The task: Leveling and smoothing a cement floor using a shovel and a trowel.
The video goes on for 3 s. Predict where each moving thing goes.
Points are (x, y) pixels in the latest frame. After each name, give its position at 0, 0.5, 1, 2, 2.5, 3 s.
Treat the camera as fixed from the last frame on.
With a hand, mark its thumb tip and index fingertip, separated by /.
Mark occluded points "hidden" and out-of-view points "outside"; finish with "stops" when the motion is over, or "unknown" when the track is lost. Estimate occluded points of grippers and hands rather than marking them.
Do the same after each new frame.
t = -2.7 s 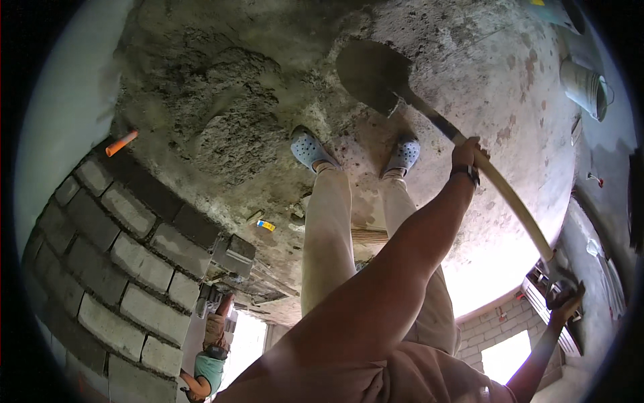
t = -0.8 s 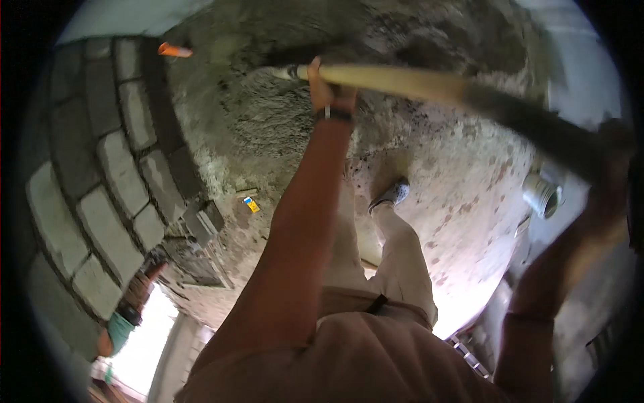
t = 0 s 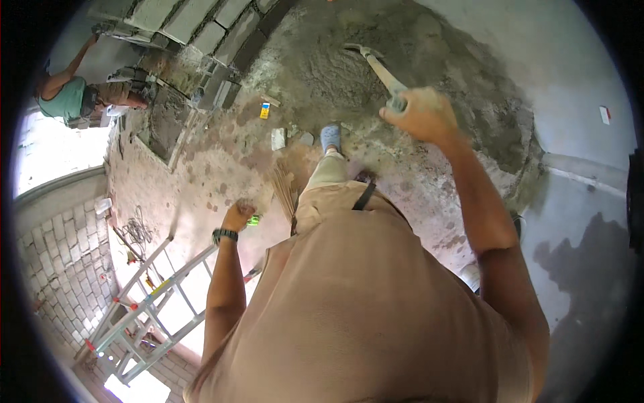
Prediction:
wooden shovel with black D-grip: (380, 71) (348, 55) (287, 44) (319, 41) outside (329, 159)
left hand: (252, 207)/(250, 205) (232, 240)/(233, 242) (180, 150)/(182, 153) (200, 101)/(199, 105) (307, 25)/(303, 32) (338, 145)/(338, 151)
right hand: (387, 114)/(403, 107) (361, 72)/(376, 72) (283, 88)/(304, 80) (297, 93)/(314, 97) (316, 15)/(340, 20) (317, 288)/(304, 286)

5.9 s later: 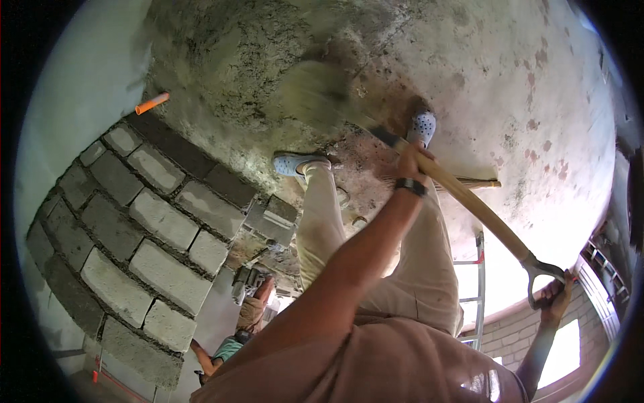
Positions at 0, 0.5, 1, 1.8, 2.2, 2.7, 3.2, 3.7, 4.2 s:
wooden shovel with black D-grip: (431, 167) (317, 154) (283, 131) (466, 158) (372, 101) (375, 134) (434, 80) hidden (83, 293)
left hand: (411, 136)/(413, 142) (302, 133)/(302, 139) (247, 104)/(251, 109) (456, 126)/(453, 132) (360, 69)/(357, 77) (348, 90)/(347, 101) (427, 59)/(425, 62) (156, 86)/(180, 77) (275, 318)/(281, 315)
right hand: (569, 269)/(560, 271) (455, 195)/(452, 201) (509, 230)/(508, 233) (558, 277)/(549, 284) (530, 212)/(523, 219) (485, 268)/(493, 264) (558, 228)/(545, 241) unknown

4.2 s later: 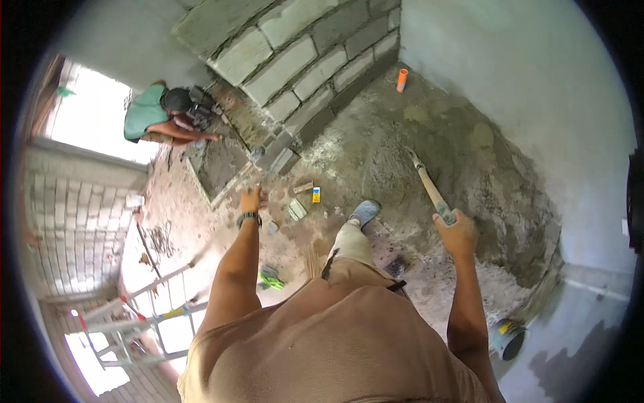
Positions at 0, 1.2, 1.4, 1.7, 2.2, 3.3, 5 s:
wooden shovel with black D-grip: (429, 185) (384, 267) (376, 256) (395, 246) (434, 238) (480, 285) (440, 303)
left hand: (258, 185)/(259, 189) (244, 322)/(245, 321) (247, 307)/(248, 306) (254, 269)/(255, 269) (292, 257)/(290, 255) (461, 240)/(447, 244) (445, 288)/(444, 291)
right hand: (437, 214)/(450, 215) (412, 288)/(437, 282) (389, 275)/(404, 272) (403, 265)/(414, 260) (406, 257)/(415, 253) (499, 361)/(494, 364) (452, 382)/(446, 384)

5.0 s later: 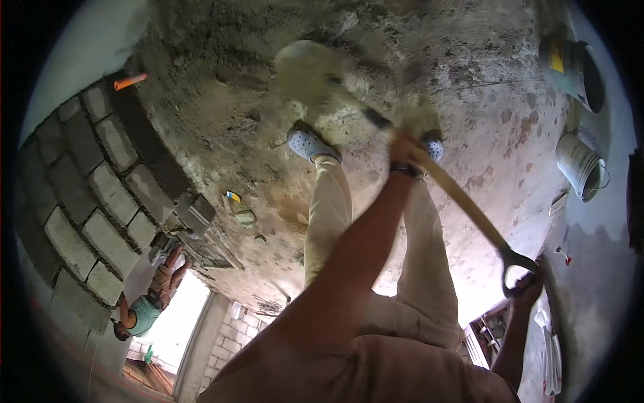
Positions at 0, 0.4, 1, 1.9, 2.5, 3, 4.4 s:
wooden shovel with black D-grip: (423, 159) (345, 114) (234, 117) (211, 147) (388, 133) (306, 164) (295, 140)
left hand: (408, 127)/(413, 129) (367, 98)/(370, 98) (228, 97)/(230, 101) (230, 117)/(235, 114) (371, 104)/(377, 104) (298, 136)/(304, 138) (278, 116)/(280, 119)
right hand: (544, 266)/(534, 277) (518, 217)/(510, 225) (500, 244)/(499, 226) (342, 346)/(402, 343) (594, 270)/(584, 266) (445, 228)/(436, 238) (463, 204)/(454, 210)

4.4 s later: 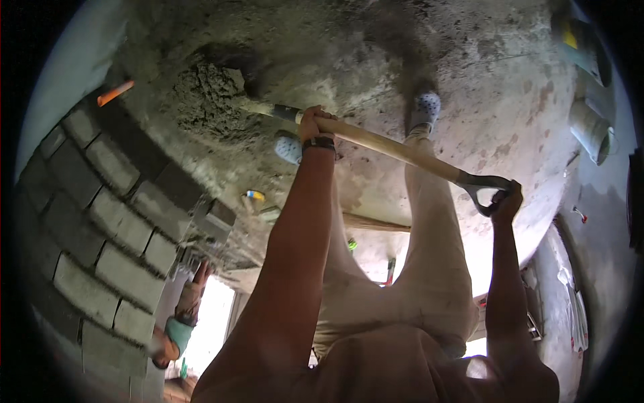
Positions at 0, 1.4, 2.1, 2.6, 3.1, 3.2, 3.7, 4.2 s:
wooden shovel with black D-grip: (340, 129) (214, 93) (232, 153) (371, 129) (462, 136) (336, 113) (302, 152) (403, 134)
left hand: (311, 103)/(315, 106) (228, 44)/(236, 51) (237, 105)/(239, 104) (327, 98)/(330, 97) (441, 106)/(443, 102) (311, 98)/(317, 96) (264, 131)/(268, 138) (341, 95)/(347, 96)

